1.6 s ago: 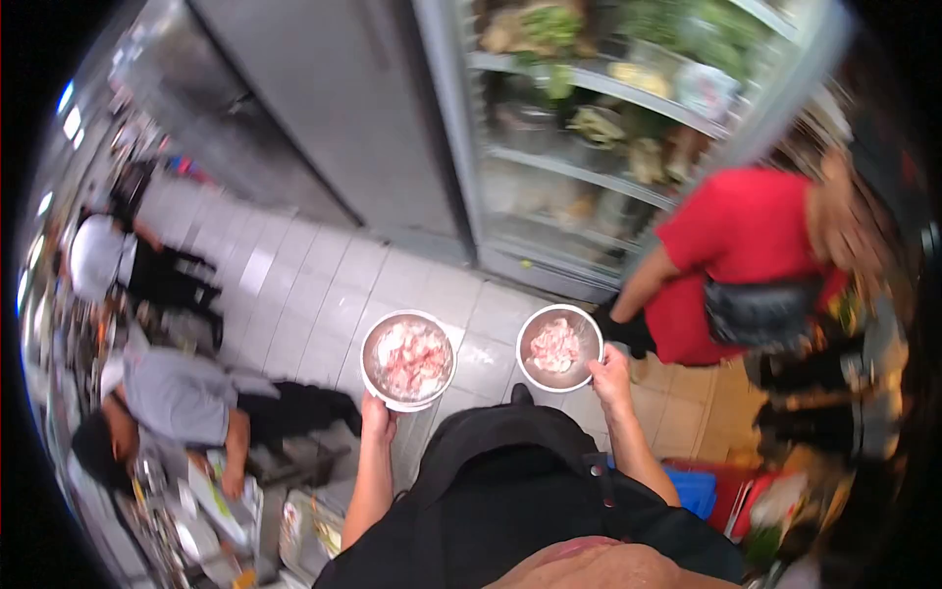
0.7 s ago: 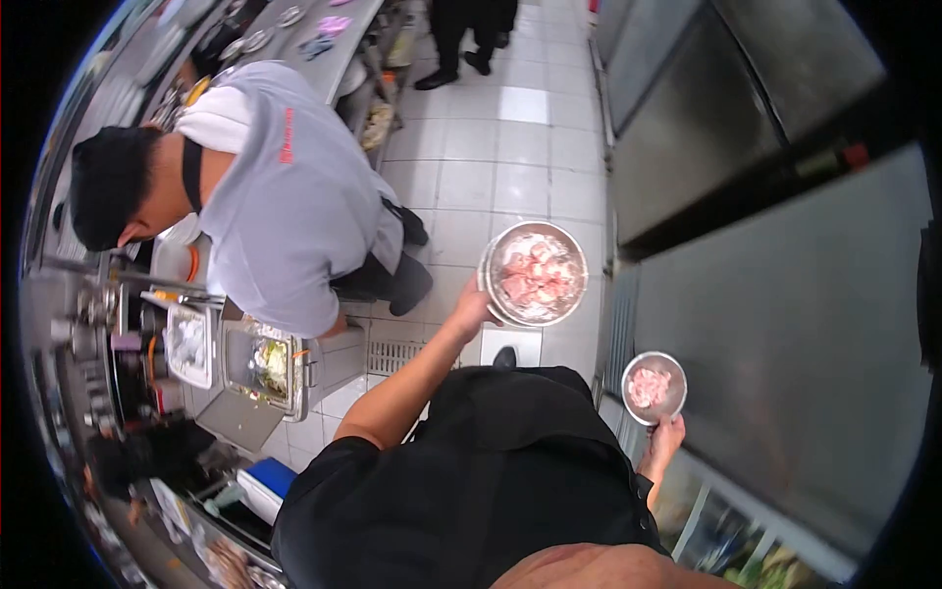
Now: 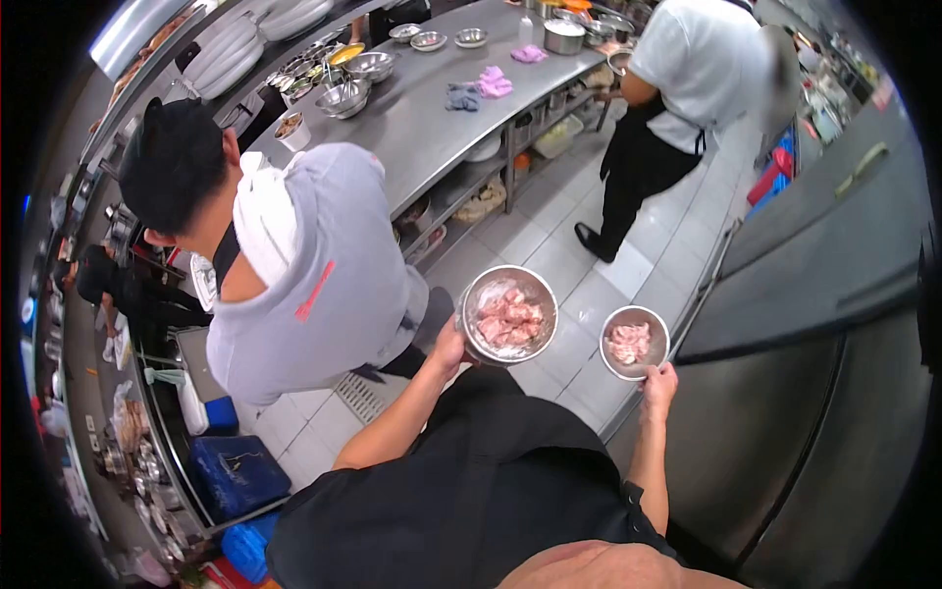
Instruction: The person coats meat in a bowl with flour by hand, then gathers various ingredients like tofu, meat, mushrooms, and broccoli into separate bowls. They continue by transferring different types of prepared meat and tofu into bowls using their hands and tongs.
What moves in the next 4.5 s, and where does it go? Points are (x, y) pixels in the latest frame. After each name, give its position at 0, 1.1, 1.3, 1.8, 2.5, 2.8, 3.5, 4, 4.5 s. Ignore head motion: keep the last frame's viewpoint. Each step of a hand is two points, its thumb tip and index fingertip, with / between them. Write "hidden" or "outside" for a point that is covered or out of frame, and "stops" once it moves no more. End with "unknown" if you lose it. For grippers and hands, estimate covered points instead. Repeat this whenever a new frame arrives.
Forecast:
small steel bowl of pink sliced meat: (634, 342) (490, 77) (467, 61) (433, 40) stops
steel bowl of floured pink meat chunks: (509, 312) (494, 92) (487, 79) (476, 45) outside outside outside outside outside
steel bowl of pale white meat slices: hidden hidden hidden hidden (493, 52) (498, 57) (502, 36) stops
translucent squeeze bottle: (525, 31) (525, 31) (525, 31) (525, 31) (525, 31) (525, 31) (525, 31) (525, 30) (526, 0)
left hand: (476, 316)/(481, 309) (484, 93)/(480, 96) (482, 78)/(477, 83) (463, 54)/(462, 56) (500, 22)/(492, 25) (509, 26)/(501, 31) (509, 8)/(497, 4) outside outside
right hand: (649, 363)/(650, 365) (514, 49)/(518, 50) (488, 29)/(487, 32) (485, 28)/(484, 27) outside outside outside outside outside

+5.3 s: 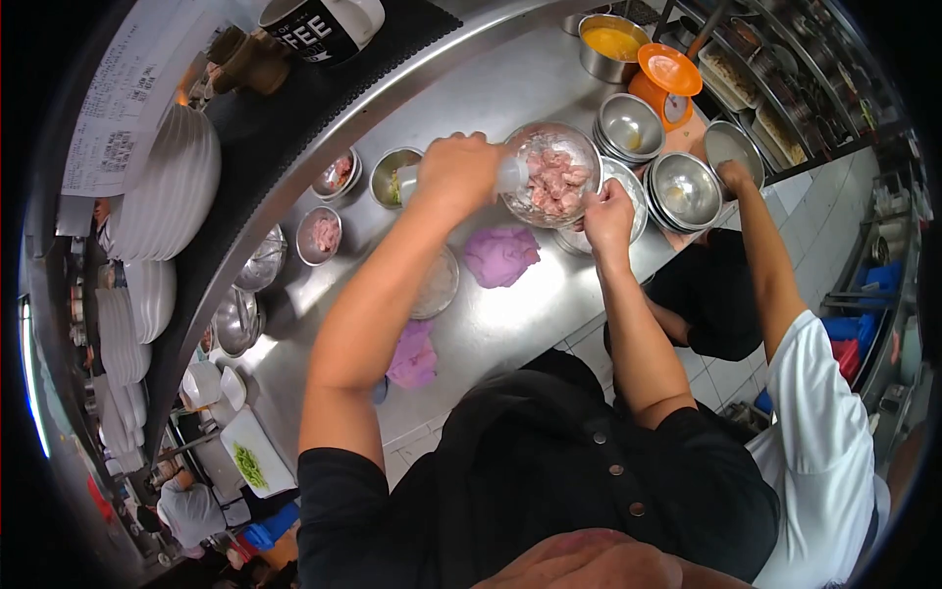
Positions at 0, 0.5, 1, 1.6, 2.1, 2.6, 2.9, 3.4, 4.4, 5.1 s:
steel bowl of floured pink meat chunks: (549, 174) (556, 199) (496, 266) (461, 299) (388, 362) (354, 376) (359, 380) (349, 353) (322, 254) (314, 236)
translucent squeeze bottle: (464, 177) (489, 180) (500, 193) stops
left hand: (486, 181)/(492, 159) (487, 180)/(463, 152) (461, 278)/(454, 278) (425, 319)/(421, 315) (356, 391)/(355, 385) (326, 410)/(326, 404) (327, 410)/(326, 405) (325, 388)/(321, 382) (307, 292)/(308, 289) (343, 247)/(345, 239)
right hand: (590, 192)/(598, 202) (602, 203)/(614, 213) (587, 242)/(584, 229) (445, 312)/(430, 290) (379, 375)/(366, 353) (348, 380)/(337, 361) (343, 407)/(328, 392) (332, 390)/(324, 380) (430, 309)/(445, 306) (466, 320)/(466, 314)

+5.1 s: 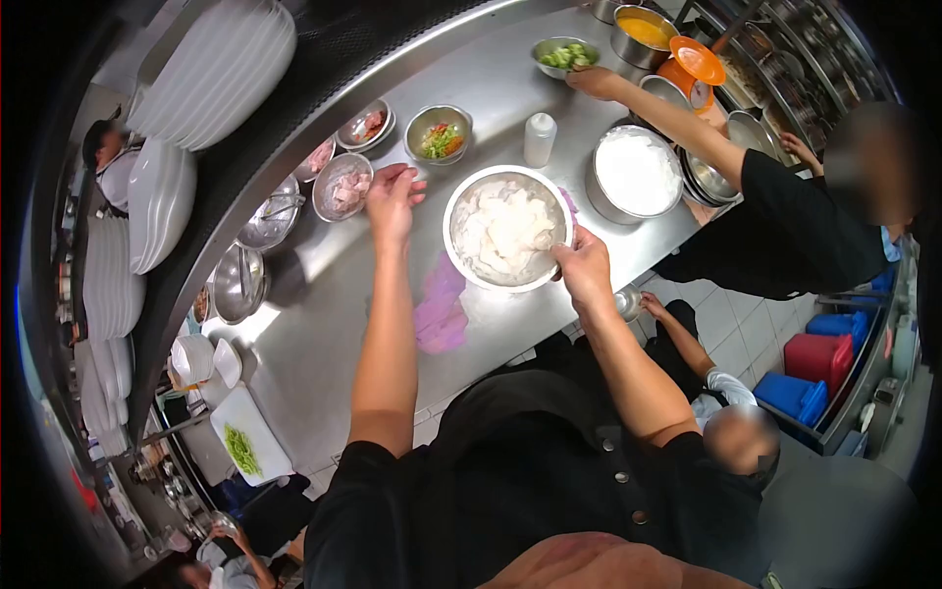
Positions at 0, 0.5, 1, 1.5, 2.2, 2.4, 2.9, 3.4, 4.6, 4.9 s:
steel bowl of pale white meat slices: (508, 228) (636, 52) (707, 47) (706, 48) (647, 105) (643, 117) (654, 139) (595, 186) (518, 276) (441, 350)
translucent squeeze bottle: (539, 140) (534, 134) (527, 136) (535, 128) (559, 90) (555, 98) (553, 135) (567, 150) stops
left hand: (406, 167)/(406, 163) (562, 141)/(533, 112) (568, 128)/(545, 111) (576, 115)/(556, 98) (620, 69)/(621, 70) (615, 84)/(620, 83) (586, 130)/(569, 101) (566, 190)/(565, 180) (486, 305)/(482, 297) (419, 383)/(416, 371)
right hand: (552, 243)/(550, 239) (663, 80)/(659, 77) (719, 62)/(719, 63) (726, 62)/(723, 67) (676, 122)/(682, 130) (674, 132)/(676, 140) (687, 155)/(697, 165) (644, 164)/(641, 160) (526, 306)/(504, 274) (453, 379)/(431, 355)

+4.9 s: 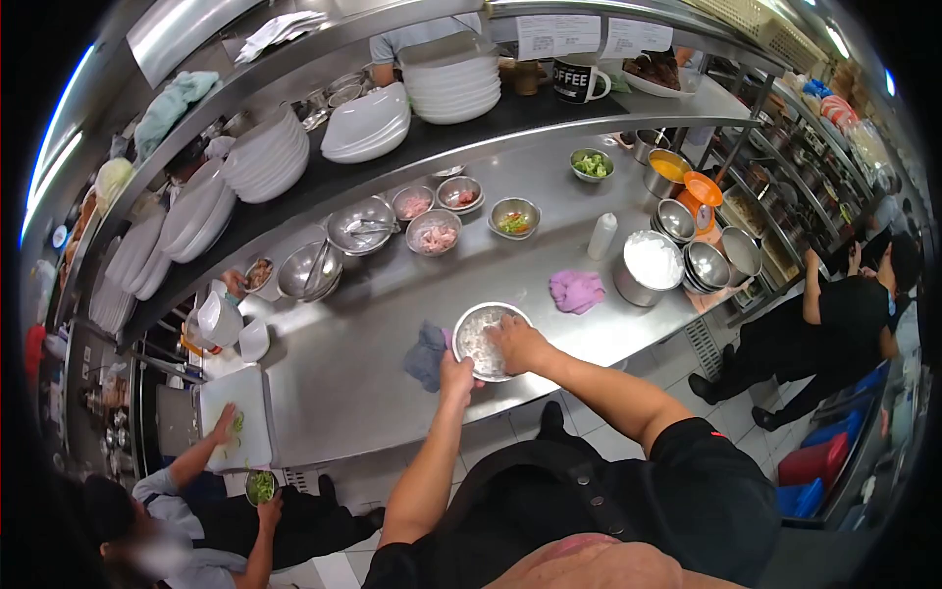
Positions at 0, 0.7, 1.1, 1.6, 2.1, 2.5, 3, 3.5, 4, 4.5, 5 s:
steel bowl of pale white meat slices: (492, 342) (441, 365) (449, 360) (479, 346) (484, 342) (475, 336) (478, 338) (469, 354) (474, 351) (472, 355) (464, 367)
left hand: (472, 353)/(471, 344) (421, 380)/(419, 373) (431, 379)/(426, 372) (453, 361)/(451, 352) (458, 354)/(458, 346) (447, 349)/(444, 336) (453, 355)/(450, 344) (447, 369)/(442, 360) (449, 366)/(447, 354) (451, 372)/(447, 361) (441, 381)/(437, 373)
right hand: (507, 349)/(494, 325) (447, 357)/(443, 340) (460, 373)/(448, 357) (474, 360)/(466, 343) (479, 343)/(468, 329) (466, 331)/(457, 322) (486, 334)/(483, 322) (474, 346)/(457, 331) (469, 360)/(457, 351) (476, 345)/(471, 331) (476, 358)/(463, 353)

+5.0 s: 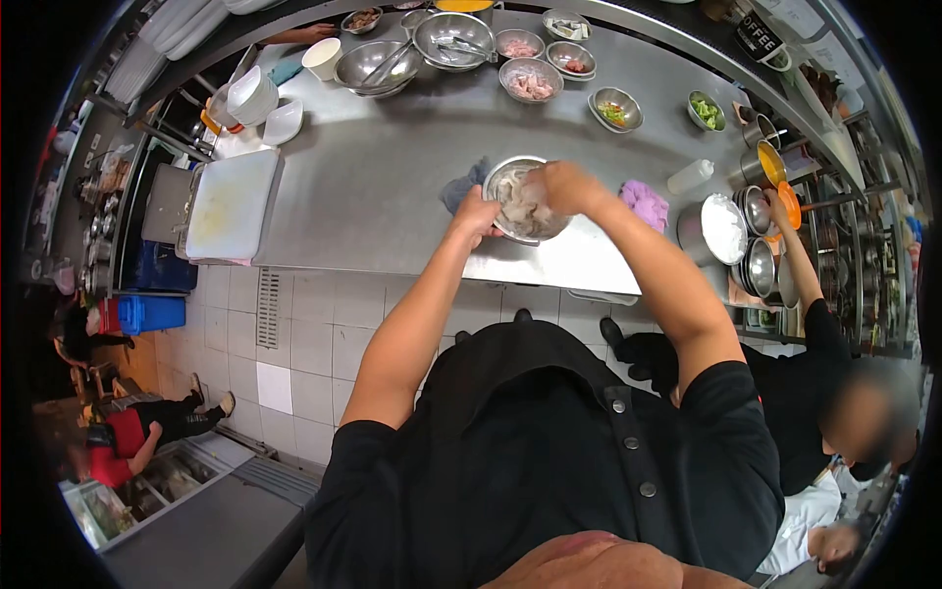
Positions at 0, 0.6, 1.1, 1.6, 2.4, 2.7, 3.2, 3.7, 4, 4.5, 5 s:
steel bowl of pale white meat slices: (527, 199) (534, 192) (529, 182) (540, 182) (520, 86) stops
purple cloth: (581, 190) (581, 190) (581, 190) (581, 190) (601, 149) (645, 125) (572, 182) (523, 189) (514, 207) stops
left hand: (500, 201)/(497, 192) (505, 198)/(503, 188) (502, 183)/(502, 173) (517, 186)/(516, 178) (570, 189)/(577, 168) (638, 159)/(640, 136) (569, 215)/(577, 186) (544, 206)/(547, 180) (715, 86)/(711, 65) (837, 54)/(825, 44) (832, 40)/(823, 36)
right hand: (550, 193)/(537, 182) (557, 180)/(542, 164) (547, 159)/(543, 155) (558, 173)/(555, 169) (669, 196)/(663, 201) (679, 204)/(675, 207) (688, 189)/(684, 196) (670, 187)/(667, 196) (763, 144)/(759, 148) (819, 234)/(815, 241) unknown

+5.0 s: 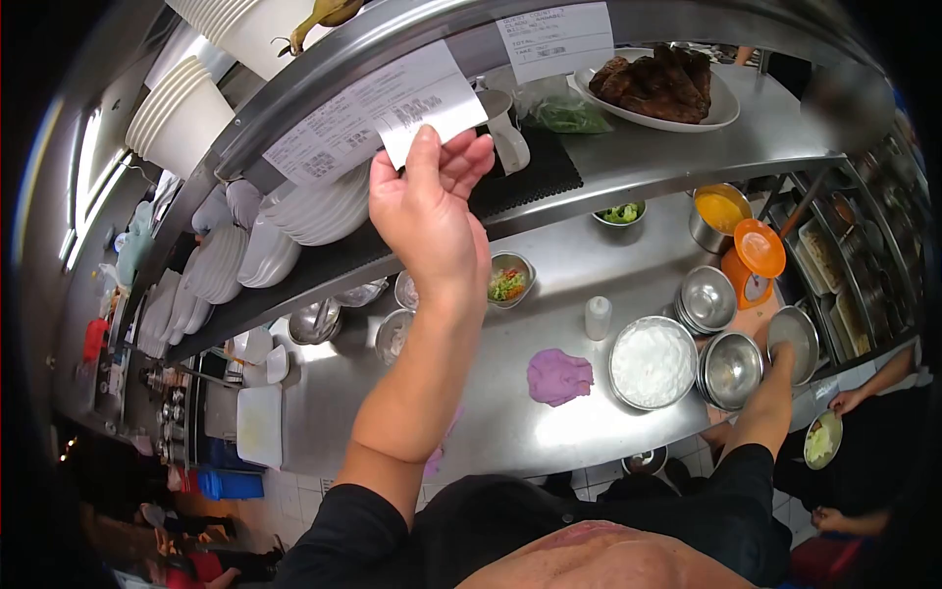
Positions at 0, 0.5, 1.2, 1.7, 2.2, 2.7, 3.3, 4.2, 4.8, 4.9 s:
translucent squeeze bottle: (598, 317) (598, 317) (598, 317) (598, 317) (598, 317) (598, 317) (528, 404) hidden hidden hidden
printed paper order ticket: (556, 40) (518, 72) (481, 53) (481, 53) (481, 53) (481, 53) hidden hidden hidden hidden
printed paper order ticket: hidden hidden hidden hidden (635, 68) (596, 46) hidden hidden hidden hidden
empty steel bowl: (706, 297) (706, 297) (706, 297) (706, 297) (706, 297) (699, 293) (645, 295) (367, 555) (407, 516) (408, 512)
left hand: (415, 131)/(426, 131) (520, 100)/(526, 104) (827, 100)/(796, 81) (829, 74)/(814, 59) (605, 65)/(601, 44) (618, 151)/(596, 95) (434, 463)/(436, 437) (356, 567)/(355, 561) (398, 527)/(399, 524) (399, 523)/(399, 520)

